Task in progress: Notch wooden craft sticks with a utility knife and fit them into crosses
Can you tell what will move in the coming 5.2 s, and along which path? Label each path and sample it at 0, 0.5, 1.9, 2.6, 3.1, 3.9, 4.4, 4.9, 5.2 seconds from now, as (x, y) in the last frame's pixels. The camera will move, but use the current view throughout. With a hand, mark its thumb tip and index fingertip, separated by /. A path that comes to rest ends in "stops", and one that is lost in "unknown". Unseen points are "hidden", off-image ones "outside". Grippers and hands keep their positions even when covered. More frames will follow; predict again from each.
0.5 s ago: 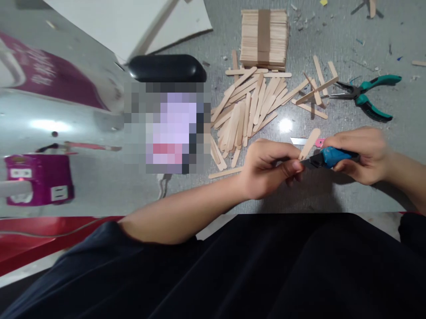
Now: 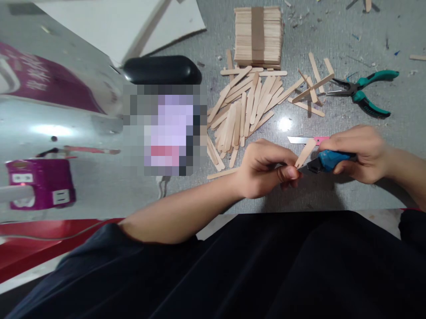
notched wooden craft stick: (300, 162) (298, 159) (300, 152) (299, 143) (294, 142) (295, 141) (293, 142) (293, 148) (293, 150)
blue utility knife: (329, 160) (326, 158) (327, 155) (327, 151) (328, 150) (328, 151) (328, 152) (327, 157) (327, 159)
left hand: (309, 181)/(297, 185) (310, 177)/(295, 183) (312, 165)/(300, 171) (315, 157)/(298, 167) (301, 153)/(297, 169) (303, 153)/(299, 165) (299, 152)/(288, 173) (301, 156)/(284, 187) (303, 162)/(284, 189)
right hand: (331, 178)/(321, 164) (327, 175)/(316, 162) (322, 171)/(317, 155) (325, 168)/(308, 150) (326, 166)/(308, 150) (328, 166)/(310, 154) (325, 165)/(313, 157) (328, 170)/(314, 164) (328, 173)/(316, 169)

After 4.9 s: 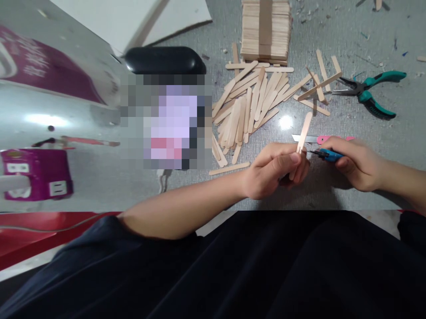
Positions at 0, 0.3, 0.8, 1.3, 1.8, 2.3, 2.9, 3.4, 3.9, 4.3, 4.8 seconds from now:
notched wooden craft stick: (300, 146) (301, 148) (302, 146) (302, 145) (307, 149) (309, 145) (295, 129) (287, 120) (301, 135) (298, 129) (297, 138)
blue utility knife: (332, 156) (332, 159) (332, 156) (332, 154) (332, 155) (332, 156) (333, 128) (328, 129) (327, 147) (331, 143) (330, 152)
left hand: (310, 154)/(290, 185) (312, 159)/(290, 187) (310, 159)/(291, 182) (310, 158)/(295, 181) (316, 161)/(301, 183) (318, 165)/(299, 182) (307, 139)/(292, 166) (298, 121)/(286, 152) (317, 151)/(301, 170) (308, 143)/(293, 170) (308, 147)/(289, 175)
right hand: (333, 169)/(318, 163) (334, 172)/(320, 168) (335, 170)/(319, 165) (332, 167)/(318, 162) (333, 166)/(321, 167) (342, 162)/(323, 179) (329, 162)/(319, 119) (334, 155)/(324, 113) (324, 163)/(312, 144) (327, 158)/(311, 146) (323, 163)/(314, 155)

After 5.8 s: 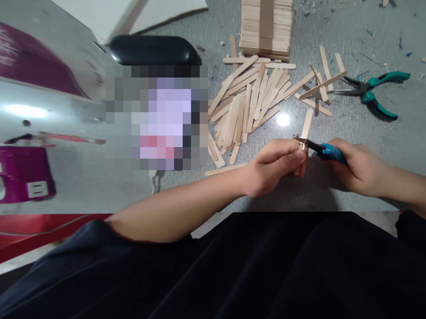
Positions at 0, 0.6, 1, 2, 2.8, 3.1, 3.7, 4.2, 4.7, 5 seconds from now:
notched wooden craft stick: (304, 141) (305, 137) (306, 138) (305, 150) (305, 154) (308, 159) (309, 157) (305, 162) (306, 157) (309, 156)
blue utility knife: (330, 152) (335, 157) (335, 152) (340, 152) (338, 154) (330, 161) (335, 157) (336, 158) (334, 158) (331, 159)
left hand: (315, 157)/(295, 180) (317, 154)/(296, 177) (314, 160)/(298, 178) (318, 175)/(294, 177) (321, 177)/(294, 181) (305, 181)/(300, 188) (323, 181)/(298, 186) (320, 184)/(294, 191) (308, 175)/(299, 187) (306, 173)/(301, 185)
right hand: (325, 165)/(322, 163) (325, 175)/(328, 171) (326, 170)/(324, 154) (335, 171)/(330, 154) (333, 170)/(334, 156) (327, 178)/(326, 163) (331, 176)/(330, 158) (336, 175)/(332, 159) (330, 174)/(328, 157) (327, 173)/(323, 157)

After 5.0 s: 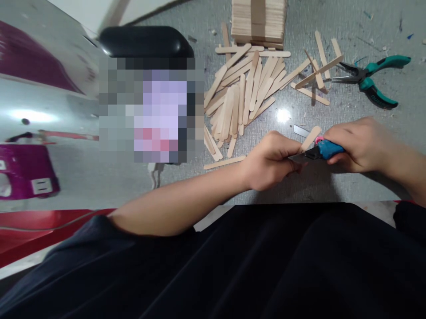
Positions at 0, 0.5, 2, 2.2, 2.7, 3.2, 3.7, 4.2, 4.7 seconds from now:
notched wooden craft stick: (306, 146) (304, 137) (297, 128) (295, 126) (292, 123) (292, 124) (296, 129) (300, 136) (305, 139)
blue utility knife: (328, 149) (335, 138) (333, 132) (334, 132) (333, 130) (334, 130) (335, 136) (333, 140) (330, 143)
left hand: (303, 164)/(297, 175) (318, 154)/(297, 170) (301, 139)/(294, 160) (300, 136)/(294, 158) (308, 129)/(300, 152) (309, 127)/(300, 155) (306, 141)/(303, 163) (304, 151)/(299, 170) (314, 157)/(302, 171)
right hand: (324, 163)/(321, 148) (329, 152)/(330, 141) (320, 148)/(333, 127) (322, 146)/(330, 130) (327, 144)/(327, 131) (325, 144)/(328, 128) (329, 150)/(331, 138) (325, 154)/(330, 143) (322, 159)/(325, 145)

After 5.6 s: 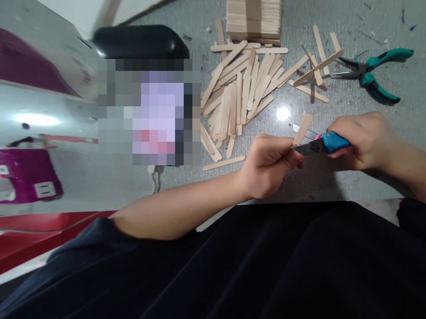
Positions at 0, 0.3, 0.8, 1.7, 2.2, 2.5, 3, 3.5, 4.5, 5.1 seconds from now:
notched wooden craft stick: (298, 141) (304, 146) (300, 140) (305, 144) (300, 140) (302, 151) (302, 151) (301, 153) (303, 134) (300, 128)
left hand: (315, 160)/(300, 173) (313, 165)/(301, 177) (316, 162)/(298, 178) (329, 170)/(300, 179) (312, 162)/(288, 186) (310, 172)/(282, 197) (317, 175)/(283, 196) (320, 183)/(288, 195) (326, 156)/(303, 167) (320, 146)/(303, 164)
right hand: (324, 158)/(330, 143) (323, 163)/(327, 149) (327, 157)/(328, 142) (324, 161)/(327, 146) (329, 160)/(332, 144) (330, 166)/(331, 150) (332, 164)/(328, 149) (330, 167)/(329, 151) (319, 157)/(329, 137) (324, 155)/(331, 134)

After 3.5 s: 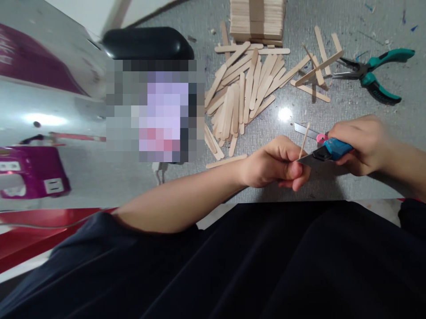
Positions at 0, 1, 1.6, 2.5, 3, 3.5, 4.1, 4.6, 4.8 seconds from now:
notched wooden craft stick: (302, 151) (304, 133) (301, 127) (303, 137) (303, 151) (303, 155) (307, 148) (305, 145) (303, 136)
blue utility knife: (336, 149) (330, 138) (334, 136) (338, 138) (337, 147) (336, 150) (331, 149) (336, 143) (335, 136)
left hand: (320, 180)/(289, 193) (326, 154)/(304, 166) (321, 144)/(303, 163) (315, 157)/(302, 175) (312, 172)/(294, 189) (317, 178)/(295, 189) (323, 175)/(302, 182) (324, 169)/(301, 180) (325, 157)/(302, 171)
right hand: (330, 165)/(330, 151) (320, 155)/(330, 136) (325, 154)/(331, 133) (335, 154)/(336, 142) (335, 164)/(329, 151) (334, 165)/(326, 151) (327, 163)/(329, 150) (331, 161)/(334, 146) (329, 153)/(333, 138)

